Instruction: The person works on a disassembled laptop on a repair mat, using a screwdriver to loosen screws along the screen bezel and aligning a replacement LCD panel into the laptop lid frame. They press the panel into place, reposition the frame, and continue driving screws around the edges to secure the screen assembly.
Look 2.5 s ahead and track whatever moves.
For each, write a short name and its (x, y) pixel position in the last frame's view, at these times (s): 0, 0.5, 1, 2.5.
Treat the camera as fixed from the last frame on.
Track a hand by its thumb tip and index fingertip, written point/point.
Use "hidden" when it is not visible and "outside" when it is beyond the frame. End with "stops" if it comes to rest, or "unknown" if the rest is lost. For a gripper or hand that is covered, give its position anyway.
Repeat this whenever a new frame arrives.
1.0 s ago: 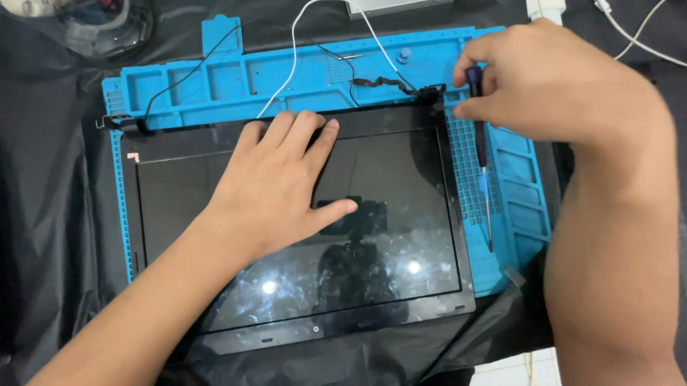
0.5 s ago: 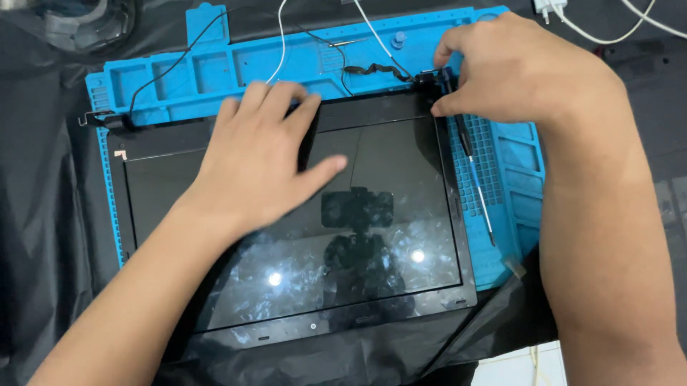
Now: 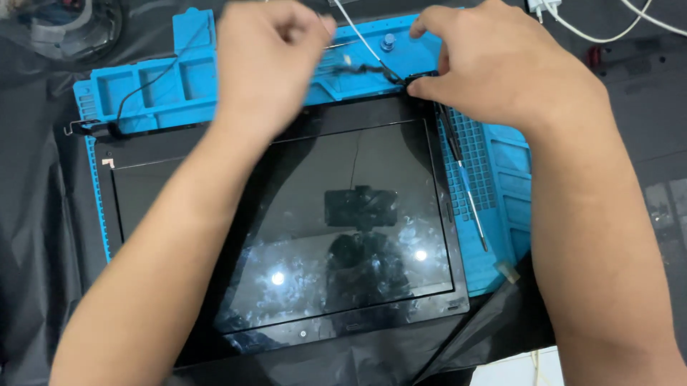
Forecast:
black Acer laptop screen assembly: (286, 220) (287, 240) (276, 223) (262, 253)
left hand: (330, 29)/(318, 41) (167, 204)/(154, 151) (173, 277)/(134, 229) outside
right hand: (420, 89)/(423, 35) (422, 113)/(420, 43) unknown

